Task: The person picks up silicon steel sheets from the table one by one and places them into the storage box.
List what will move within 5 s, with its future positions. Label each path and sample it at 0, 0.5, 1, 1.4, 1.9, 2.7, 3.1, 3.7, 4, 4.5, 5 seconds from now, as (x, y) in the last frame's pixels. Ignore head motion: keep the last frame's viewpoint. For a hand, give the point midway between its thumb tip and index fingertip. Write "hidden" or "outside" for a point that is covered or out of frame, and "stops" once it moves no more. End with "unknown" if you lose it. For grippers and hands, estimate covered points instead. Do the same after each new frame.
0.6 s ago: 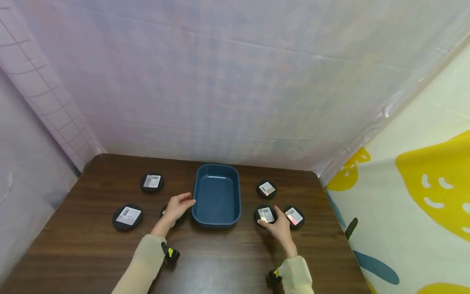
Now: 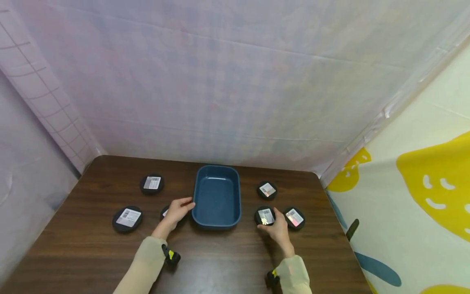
black round disc with label: (265, 216) (265, 216) (266, 216) (269, 211) (270, 200) (254, 189) (244, 188) (226, 188) (221, 188) (219, 191) (218, 199)
right hand: (265, 217) (265, 218) (266, 218) (268, 210) (269, 201) (253, 189) (243, 189) (226, 189) (222, 188) (218, 192) (218, 199)

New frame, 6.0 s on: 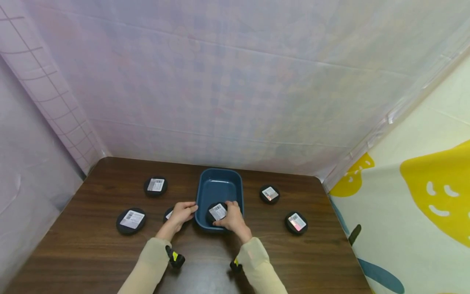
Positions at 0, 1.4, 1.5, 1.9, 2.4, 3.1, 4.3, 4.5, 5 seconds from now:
right hand: (218, 212) (220, 217) (220, 218) (220, 218) (219, 202) (243, 188) (297, 203) (299, 207) (297, 216)

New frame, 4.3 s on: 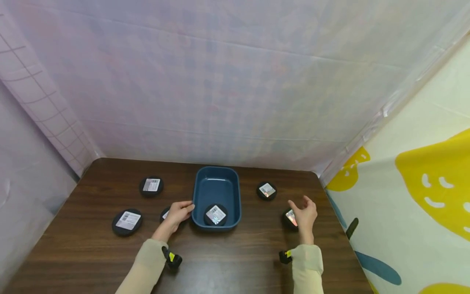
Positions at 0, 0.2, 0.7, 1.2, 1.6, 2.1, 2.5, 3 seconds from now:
black round disc with label: (292, 219) (292, 219) (292, 219) (294, 218) (294, 217) (296, 211) (305, 196) (317, 175)
right hand: (294, 199) (296, 203) (294, 212) (294, 217) (294, 218) (295, 212) (303, 197) (315, 177)

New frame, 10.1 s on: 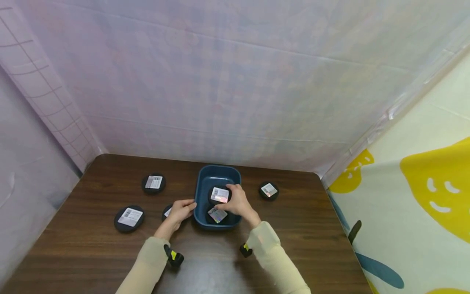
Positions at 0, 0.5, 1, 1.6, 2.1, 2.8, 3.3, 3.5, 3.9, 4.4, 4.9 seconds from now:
black round disc with label: (220, 196) (217, 203) (216, 206) (215, 209) stops
right hand: (219, 196) (217, 203) (216, 206) (215, 208) (215, 210) (218, 196) (236, 185) (247, 183) (264, 186) (271, 191) (271, 189)

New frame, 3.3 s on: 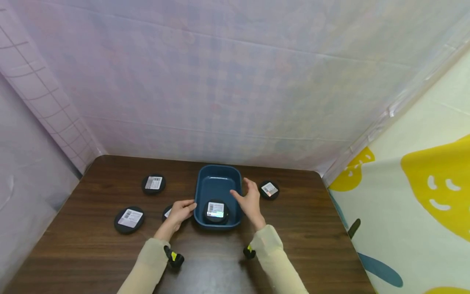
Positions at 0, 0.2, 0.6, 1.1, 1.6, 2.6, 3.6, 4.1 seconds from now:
black round disc with label: (269, 189) (269, 189) (269, 189) (269, 189) (269, 189) (269, 189) (272, 184) (280, 166)
right hand: (236, 184) (247, 182) (264, 186) (272, 190) (271, 188) (269, 190) (271, 185) (279, 167)

